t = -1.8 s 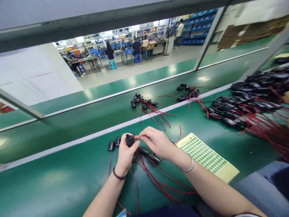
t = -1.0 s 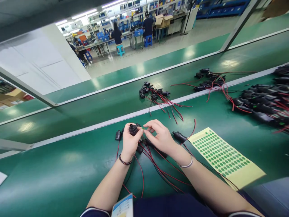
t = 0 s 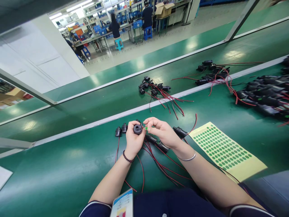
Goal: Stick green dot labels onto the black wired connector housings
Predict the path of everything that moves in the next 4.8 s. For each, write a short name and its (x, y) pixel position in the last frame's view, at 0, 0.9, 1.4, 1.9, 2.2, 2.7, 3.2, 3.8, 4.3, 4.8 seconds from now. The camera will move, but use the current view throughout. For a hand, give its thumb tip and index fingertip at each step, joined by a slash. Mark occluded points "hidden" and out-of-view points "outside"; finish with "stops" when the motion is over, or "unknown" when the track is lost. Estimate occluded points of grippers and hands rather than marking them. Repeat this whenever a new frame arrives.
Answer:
black wired connector housing: (138, 129) (140, 132) (141, 133) (141, 133) (141, 133) stops
green dot label: (146, 128) (144, 133) (145, 133) (145, 134) stops
left hand: (145, 127)/(140, 126) (145, 130)/(142, 129) stops
right hand: (146, 128)/(149, 130) (145, 133)/(147, 135) (146, 134)/(148, 135) (145, 134)/(144, 127) (145, 134)/(144, 127) (143, 137)/(142, 128) (143, 135)/(144, 129) (141, 135)/(143, 128) (143, 137)/(146, 131) (142, 135)/(143, 129)

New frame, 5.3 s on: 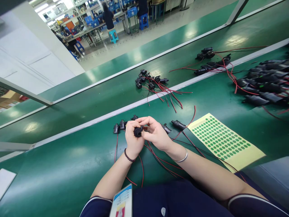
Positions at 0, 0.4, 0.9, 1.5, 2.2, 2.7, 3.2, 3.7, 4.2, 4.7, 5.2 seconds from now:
black wired connector housing: (138, 131) (134, 126) (140, 124) (141, 123) (142, 123) (142, 123) (142, 123) (143, 124) (142, 124) (142, 125) (144, 125)
green dot label: (137, 128) (134, 125) (135, 120) hidden hidden (135, 122) (135, 122) (135, 122) (137, 124) (139, 126) (141, 128)
left hand: (143, 127)/(140, 129) (142, 127)/(135, 123) (135, 123)/(137, 117) (135, 121)/(136, 118) (136, 120)/(137, 118) (136, 121)/(138, 117) (136, 122)/(138, 116) (136, 121)/(138, 115) (137, 124)/(137, 117) (139, 129)/(136, 122) (141, 128)/(142, 116)
right hand: (141, 133)/(141, 126) (139, 126)/(137, 119) (139, 127)/(137, 122) (142, 126)/(141, 121) (142, 126)/(141, 121) (143, 126)/(142, 121) (142, 126)/(142, 121) (142, 127)/(142, 120) (142, 128)/(142, 121) (145, 126)/(142, 122) (144, 126)/(146, 123)

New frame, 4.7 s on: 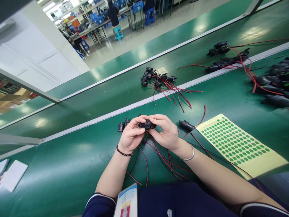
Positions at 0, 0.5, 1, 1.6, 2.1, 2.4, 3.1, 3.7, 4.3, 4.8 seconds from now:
black wired connector housing: (148, 125) (150, 124) (151, 125) (152, 124) (151, 124) (151, 123) (149, 123) (145, 120) (146, 120) (147, 117)
green dot label: (144, 125) (147, 128) (148, 128) (149, 128) (148, 126) (147, 125) (146, 122) (147, 118) (146, 116) hidden
left hand: (145, 129)/(142, 122) (147, 128)/(149, 115) (148, 128)/(149, 114) (148, 128)/(149, 115) (147, 124)/(149, 114) (147, 126)/(149, 114) (146, 124)/(149, 113) (147, 125)/(142, 115) (145, 120)/(143, 113) (147, 115)/(147, 110)
right hand: (151, 125)/(149, 121) (150, 125)/(153, 122) (152, 125)/(154, 124) (151, 126)/(155, 123) (149, 126)/(154, 123) (149, 126)/(153, 123) (147, 126)/(153, 123) (146, 128)/(144, 121) (149, 125)/(147, 122) (221, 120)/(212, 120)

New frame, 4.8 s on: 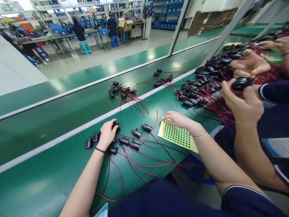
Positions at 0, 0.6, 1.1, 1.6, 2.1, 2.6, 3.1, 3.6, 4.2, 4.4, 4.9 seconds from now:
black wired connector housing: hidden hidden hidden (121, 90) (102, 132) (102, 135) (101, 135) (105, 135) (110, 135) stops
green dot label: hidden hidden hidden hidden hidden (114, 128) (115, 129) (116, 127) (113, 135) stops
left hand: (117, 124)/(117, 120) (116, 125)/(115, 120) (109, 126)/(107, 119) (109, 126)/(109, 122) (98, 123)/(107, 122) (112, 129)/(107, 131) (114, 129)/(108, 132) (115, 130)/(110, 130) (114, 134)/(112, 131) stops
right hand: (167, 120)/(163, 121) (164, 122)/(165, 125) (138, 104)/(138, 104) (117, 90)/(119, 86) (111, 131)/(105, 126) (115, 127)/(116, 128) (116, 129)/(117, 128) (116, 127)/(119, 130) (114, 135)/(116, 136) stops

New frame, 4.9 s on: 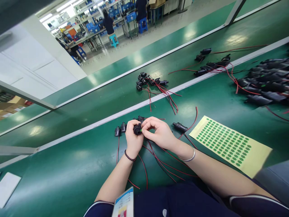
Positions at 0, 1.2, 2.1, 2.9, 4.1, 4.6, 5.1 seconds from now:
left hand: (140, 129)/(140, 126) (140, 129)/(139, 127) (140, 130)/(139, 127) (147, 130)/(144, 129) (147, 130)/(143, 129) (145, 130)/(143, 130) (144, 130)/(143, 129)
right hand: (144, 129)/(144, 132) (140, 130)/(142, 130) (141, 132)/(141, 129) (141, 134)/(143, 123) (141, 132)/(140, 122) stops

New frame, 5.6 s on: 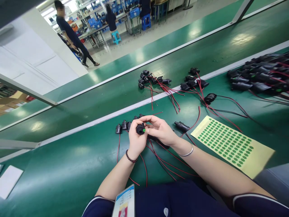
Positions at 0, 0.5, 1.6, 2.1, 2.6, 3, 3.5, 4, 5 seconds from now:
black wired connector housing: (140, 129) (140, 128) (141, 128) (140, 128) (124, 123) (137, 123) (136, 121) (136, 121) (141, 123)
left hand: (147, 127)/(144, 127) (152, 127)/(144, 126) (156, 129)/(145, 128) (154, 129)/(145, 127) (126, 124)/(128, 117) (142, 123)/(136, 118) (140, 122)/(135, 117) (140, 121)/(135, 116) (173, 127)/(173, 119)
right hand: (143, 129)/(141, 120) (142, 130)/(141, 120) (142, 127)/(143, 121) (142, 128)/(142, 121) (162, 109)/(159, 106) (200, 113)/(195, 109) (210, 119)/(204, 116) (209, 119)/(204, 117) (206, 122)/(212, 121)

